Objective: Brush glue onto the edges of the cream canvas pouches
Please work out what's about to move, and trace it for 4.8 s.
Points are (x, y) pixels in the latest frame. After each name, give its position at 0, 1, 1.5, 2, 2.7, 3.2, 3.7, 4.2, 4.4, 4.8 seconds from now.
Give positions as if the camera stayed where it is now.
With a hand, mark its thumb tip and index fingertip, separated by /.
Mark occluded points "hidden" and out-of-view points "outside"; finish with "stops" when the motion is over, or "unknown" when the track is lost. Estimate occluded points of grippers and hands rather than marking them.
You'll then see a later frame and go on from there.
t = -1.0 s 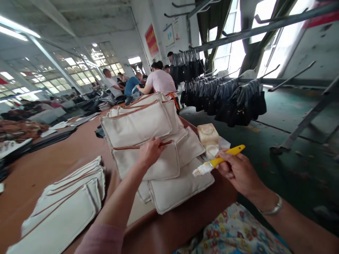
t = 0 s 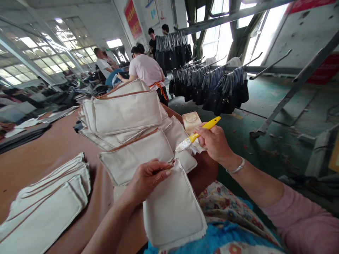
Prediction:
yellow-handled glue brush: (197, 135) (236, 123) (203, 146) (173, 147) (181, 146) (181, 158) (197, 153) (193, 147) (201, 141) (192, 134)
cream canvas pouch: (174, 208) (146, 189) (153, 198) (169, 200) (177, 202) (177, 208) outside (42, 227) stops
cream canvas pouch: (138, 155) (138, 155) (138, 155) (138, 155) (138, 155) (138, 155) (138, 155) (136, 162) (143, 161) (169, 183)
left hand: (171, 172)/(173, 169) (131, 144)/(139, 159) (147, 165)/(144, 167) (161, 173)/(164, 169) (172, 179)/(170, 181) (161, 188)/(159, 193) outside (152, 141)/(148, 140) (157, 139)/(157, 141) (169, 155)/(173, 155)
right hand: (195, 129)/(196, 136) (241, 116)/(240, 120) (203, 140)/(204, 144) (171, 138)/(175, 142) (180, 139)/(183, 145) (177, 146)/(179, 152) (198, 148)/(198, 148) (193, 139)/(195, 145) (201, 134)/(202, 140) (191, 125)/(193, 133)

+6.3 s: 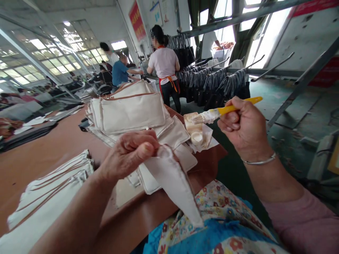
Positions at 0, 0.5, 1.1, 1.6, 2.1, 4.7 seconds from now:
yellow-handled glue brush: (227, 110) (210, 138) (181, 141) (179, 143) (180, 142) (215, 127)
cream canvas pouch: (172, 180) (151, 184) (163, 189) (171, 198) (172, 194) hidden
left hand: (151, 149)/(159, 158) (151, 157)/(149, 159) (162, 163)/(164, 158) (165, 170)/(168, 162) (167, 174)/(167, 174) unknown
right hand: (233, 100)/(232, 107) (211, 132)/(212, 136) (178, 135)/(182, 138) (178, 134)/(181, 138) (178, 136)/(182, 140) (208, 130)/(207, 131)

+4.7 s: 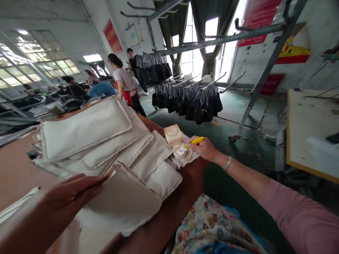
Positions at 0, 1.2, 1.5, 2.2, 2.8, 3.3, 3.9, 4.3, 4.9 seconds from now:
yellow-handled glue brush: (195, 142) (175, 155) (171, 152) (174, 158) (182, 156) (189, 155) (191, 154) (190, 158) (179, 161)
cream canvas pouch: hidden (132, 207) (133, 212) (132, 225) hidden (56, 247) (101, 223) (105, 229) (118, 222)
right hand: (189, 146)/(188, 147) (173, 148)/(175, 152) (167, 148)/(168, 153) (169, 153)/(173, 155) unknown

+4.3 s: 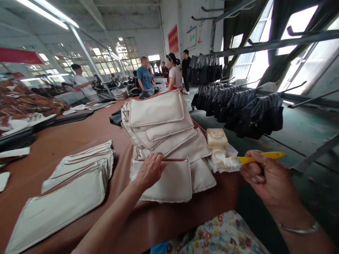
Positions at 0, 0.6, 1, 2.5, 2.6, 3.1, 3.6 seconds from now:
yellow-handled glue brush: (250, 159) (231, 159) (210, 156) (212, 172) (213, 167) (227, 162) (253, 159)
cream canvas pouch: (163, 181) (169, 182) (177, 186) (43, 216) (67, 201) hidden hidden
left hand: (164, 164)/(164, 162) (182, 166)/(180, 169) (187, 173)/(187, 173) (70, 166)/(55, 175) (89, 165)/(84, 167) (155, 105)/(153, 97) (169, 99)/(164, 100)
right hand: (250, 153)/(251, 159) (232, 153)/(234, 157) (210, 150)/(210, 156) (209, 167)/(216, 174) (210, 163)/(218, 172) (231, 154)/(231, 167) (260, 153)/(256, 163)

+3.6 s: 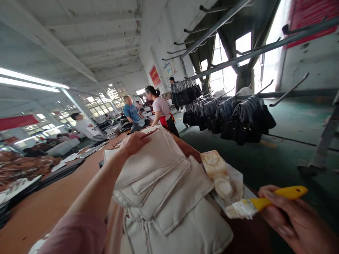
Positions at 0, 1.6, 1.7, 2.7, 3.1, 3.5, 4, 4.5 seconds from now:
yellow-handled glue brush: (264, 202) (257, 245) (256, 228) outside (288, 216) (295, 222) (281, 227) (247, 182)
cream canvas pouch: (144, 157) outside outside outside outside outside outside outside
left hand: (150, 140)/(147, 141) outside outside outside (159, 237)/(163, 237) (199, 247)/(198, 249) outside (199, 226)/(196, 228)
right hand: (268, 193)/(271, 209) (243, 227)/(244, 225) (247, 215)/(251, 218) outside (288, 205)/(291, 211) (294, 211)/(298, 219) (281, 214)/(283, 220) (244, 183)/(242, 183)

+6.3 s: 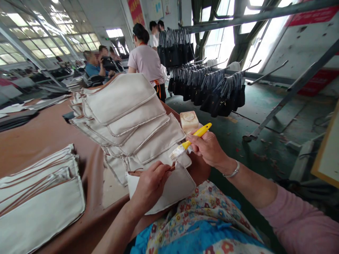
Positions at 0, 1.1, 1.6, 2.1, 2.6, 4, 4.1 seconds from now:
yellow-handled glue brush: (190, 142) (193, 147) (211, 142) (228, 138) (212, 133) (212, 137) (207, 137)
cream canvas pouch: (165, 187) outside outside (19, 230) (53, 211) stops
cream canvas pouch: (121, 97) (121, 97) (126, 99) (126, 112) (166, 179) (157, 179) (158, 172)
left hand: (168, 172)/(172, 172) (41, 172)/(48, 170) (118, 80)/(110, 77) (139, 92)/(136, 93) (162, 157)/(163, 153) (158, 177)/(169, 173) (158, 177)/(165, 175)
right hand: (190, 136)/(191, 141) (194, 140)/(199, 149) unknown

